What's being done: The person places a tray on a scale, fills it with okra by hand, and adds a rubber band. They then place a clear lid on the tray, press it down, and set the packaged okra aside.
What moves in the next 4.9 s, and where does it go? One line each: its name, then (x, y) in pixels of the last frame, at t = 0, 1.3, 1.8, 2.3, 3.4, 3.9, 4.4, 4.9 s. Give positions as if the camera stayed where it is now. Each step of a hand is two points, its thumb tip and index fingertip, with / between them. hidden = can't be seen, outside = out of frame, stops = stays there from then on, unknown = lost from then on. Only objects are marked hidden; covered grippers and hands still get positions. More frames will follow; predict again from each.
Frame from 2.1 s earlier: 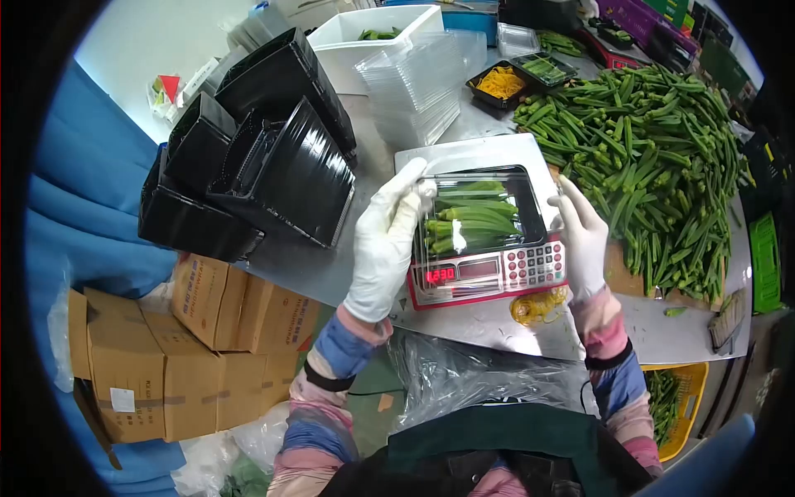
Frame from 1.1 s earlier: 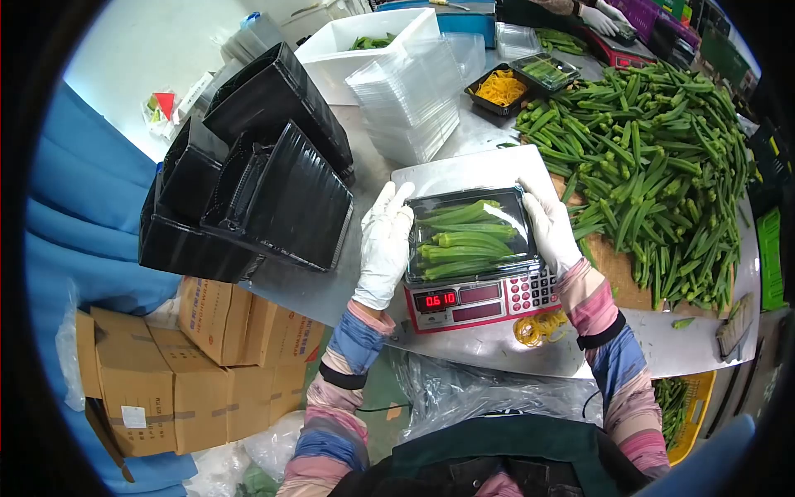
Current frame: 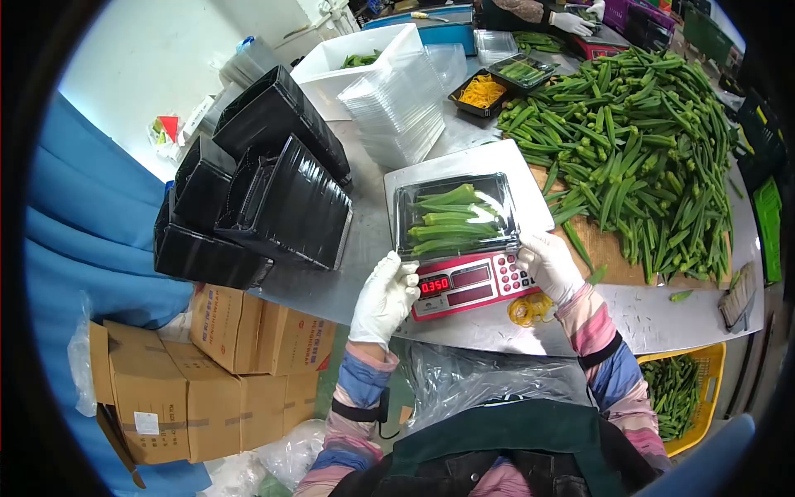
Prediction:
black tray of okra with clear lid: (455, 217) (486, 273) (482, 226) (479, 219) (480, 223) (510, 315) (465, 297) (488, 298)
left hand: (391, 257)/(397, 257) (404, 252)/(434, 245) (409, 203)/(424, 193) (415, 205)/(415, 188) (432, 202)/(422, 204) (476, 337)/(490, 316) (435, 331)/(441, 309) (460, 330)/(463, 305)
right hand: (524, 235)/(519, 236) (562, 259)/(546, 247) (553, 216)/(546, 215) (542, 217)/(533, 212) (532, 218)/(534, 206) (556, 252)/(543, 243) (561, 301)/(564, 293) (565, 300)/(572, 298)

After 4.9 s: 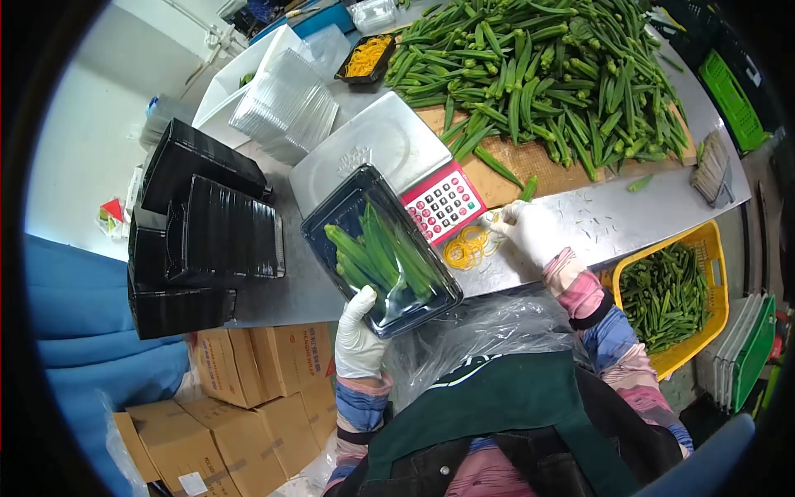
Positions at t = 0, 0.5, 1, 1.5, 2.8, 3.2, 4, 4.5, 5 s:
black tray of okra with clear lid: (380, 252) (384, 256) (417, 250) (464, 304) (386, 46) (386, 36) stops
open black plastic tray: hidden hidden hidden hidden hidden hidden hidden (307, 175) (329, 186)
yellow rubber band: (489, 224) (493, 226) (487, 213) (478, 195) hidden hidden hidden hidden hidden
left hand: (372, 293)/(373, 267) (373, 302)/(385, 271) (400, 298)/(411, 274) (425, 317)/(448, 274) (371, 34)/(368, 50) (197, 118)/(180, 93) (177, 241)/(184, 243) (289, 225)/(286, 216) (520, 90)/(498, 61)
right hand: (494, 227)/(502, 222) (494, 230)/(493, 226) (459, 241)/(453, 231) (497, 169)/(459, 189) (575, 218)/(562, 221) (560, 214)/(547, 217) (541, 250)/(531, 250) (595, 165)/(602, 151) (602, 114)/(618, 90)

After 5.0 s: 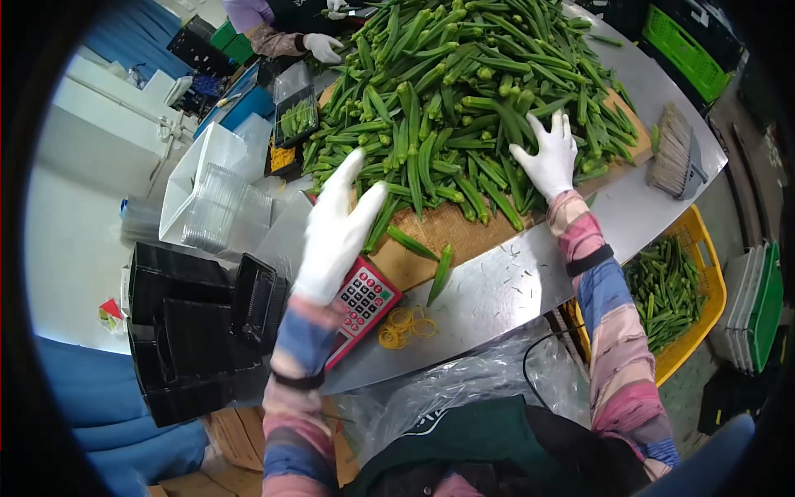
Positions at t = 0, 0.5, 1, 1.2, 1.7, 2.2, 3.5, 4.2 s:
bunch of okra pods: hidden hidden hidden hidden (488, 234) (497, 256) (465, 325) (462, 325)
large curved okra pod: hidden hidden hidden hidden hidden hidden (482, 264) (503, 285)
left hand: (375, 190)/(354, 157) (483, 233)/(480, 194) (486, 296)/(494, 272) (460, 297)/(469, 280) (478, 231)/(492, 218) (503, 257)/(514, 239) (466, 305)/(476, 298) (468, 309)/(476, 293)
right hand: (516, 149)/(529, 113) (515, 232)/(503, 203) (538, 268)/(529, 250) (557, 261)/(551, 255) (526, 228)/(525, 208) (540, 266)/(531, 250) (512, 274)/(503, 263) (510, 302)/(515, 282)

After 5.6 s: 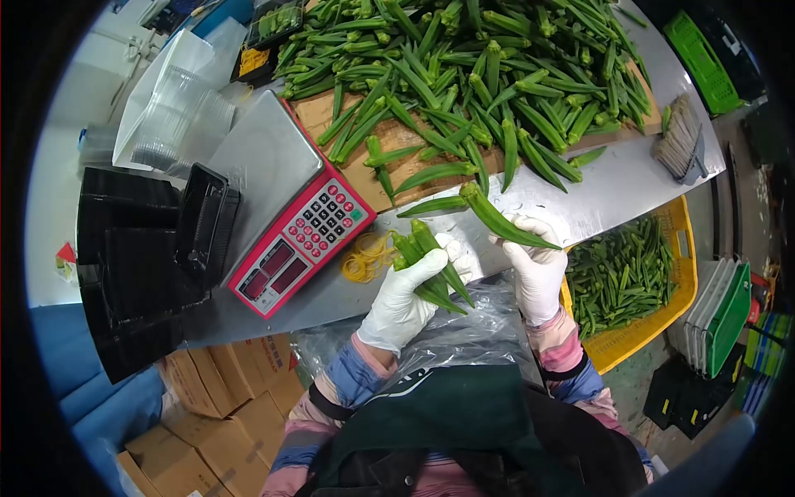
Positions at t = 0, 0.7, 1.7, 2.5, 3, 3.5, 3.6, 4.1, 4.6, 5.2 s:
bunch of okra pods: (430, 267) (415, 267) (420, 265) (431, 255) (432, 259) (428, 262) (429, 264) (424, 264) (424, 272) (413, 279)
left hand: (439, 256)/(445, 239) (426, 257)/(431, 244) (435, 253)/(436, 233) (436, 244)/(446, 226) (438, 248)/(448, 230) (434, 252)/(445, 228) (436, 253)/(448, 229) (429, 251)/(441, 229) (417, 257)/(444, 231) (388, 268)/(433, 233)
right hand: (504, 245)/(514, 221) (531, 238)/(535, 222) (504, 177)/(524, 157) (477, 257)/(477, 246) (558, 201)/(532, 205) (519, 214)/(529, 201) (558, 189)/(572, 169) (548, 144)/(555, 126) (545, 224)/(524, 223) (446, 292)/(465, 268)

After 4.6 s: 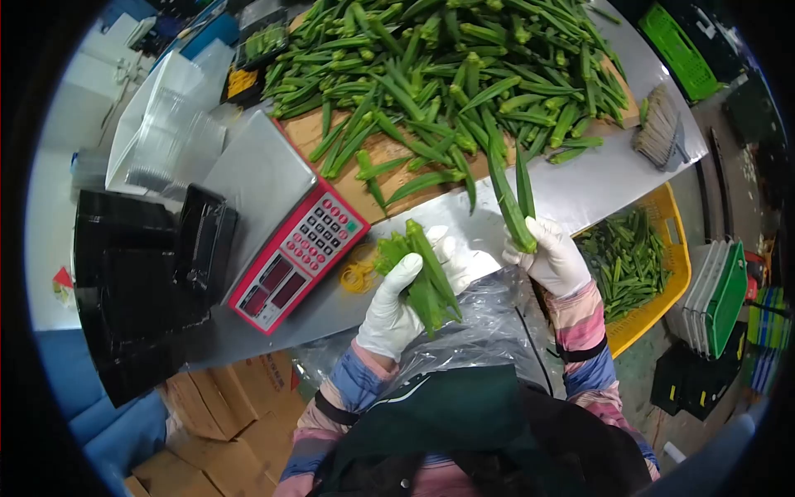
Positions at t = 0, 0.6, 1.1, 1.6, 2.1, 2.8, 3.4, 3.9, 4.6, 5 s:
bunch of okra pods: (420, 276) (414, 279) (402, 276) (409, 269) (405, 273) (401, 267) (169, 262) (204, 227) (202, 246) (202, 246)
short okra pod: hidden hidden hidden hidden hidden hidden hidden hidden (469, 182) (397, 276)
left hand: (413, 260)/(436, 236) (386, 272)/(426, 238) (353, 260)/(399, 232) (348, 253)/(403, 225) (348, 249)/(403, 223) (342, 253)/(391, 228) (104, 280)/(137, 231) (206, 230)/(182, 206) (387, 275)/(391, 248) (391, 266)/(414, 252)
right hand: (532, 220)/(512, 221) (443, 293)/(459, 269) (496, 159)/(507, 150) (457, 262)/(448, 259) (483, 114)/(507, 118) (444, 290)/(443, 266) (434, 302)/(425, 286) (450, 259)/(443, 241) (500, 198)/(480, 209) (450, 191)/(450, 169)

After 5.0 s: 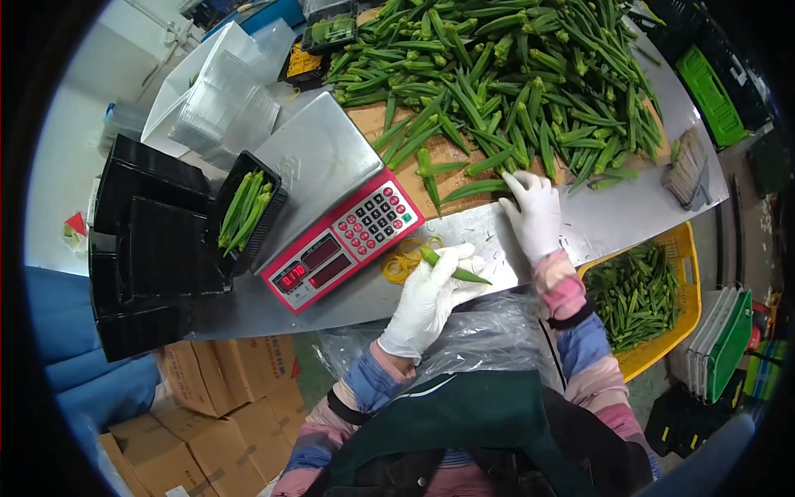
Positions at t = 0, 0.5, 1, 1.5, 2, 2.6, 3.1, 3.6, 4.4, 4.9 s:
short okra pod: (453, 267) (448, 268) (424, 268) (403, 268) (160, 200) hidden hidden hidden hidden hidden
long okra pod: hidden (503, 196) (458, 231) (433, 266) hidden hidden hidden hidden hidden hidden
okra pod: hidden hidden (505, 187) (505, 187) (505, 187) (505, 187) (515, 181) (452, 238) (431, 272) (431, 275)
small okra pod: hidden hidden hidden hidden hidden hidden (470, 196) (470, 196) (470, 196) (496, 184)
left hand: (451, 256)/(471, 248) (442, 251)/(464, 244) (416, 254)/(438, 242) (414, 269)/(436, 251) (168, 213)/(161, 196) (171, 262)/(164, 245) (229, 236)/(210, 213) (389, 267)/(372, 227) (432, 277)/(430, 253) (430, 277)/(434, 256)
right hand: (504, 199)/(507, 179) (516, 235)/(498, 240) (474, 277)/(461, 270) (456, 306)/(452, 293) (454, 287)/(450, 281) (514, 218)/(511, 215) (515, 206)/(529, 199) (475, 266)/(475, 254) (485, 263)/(469, 252) (512, 203)/(503, 209)

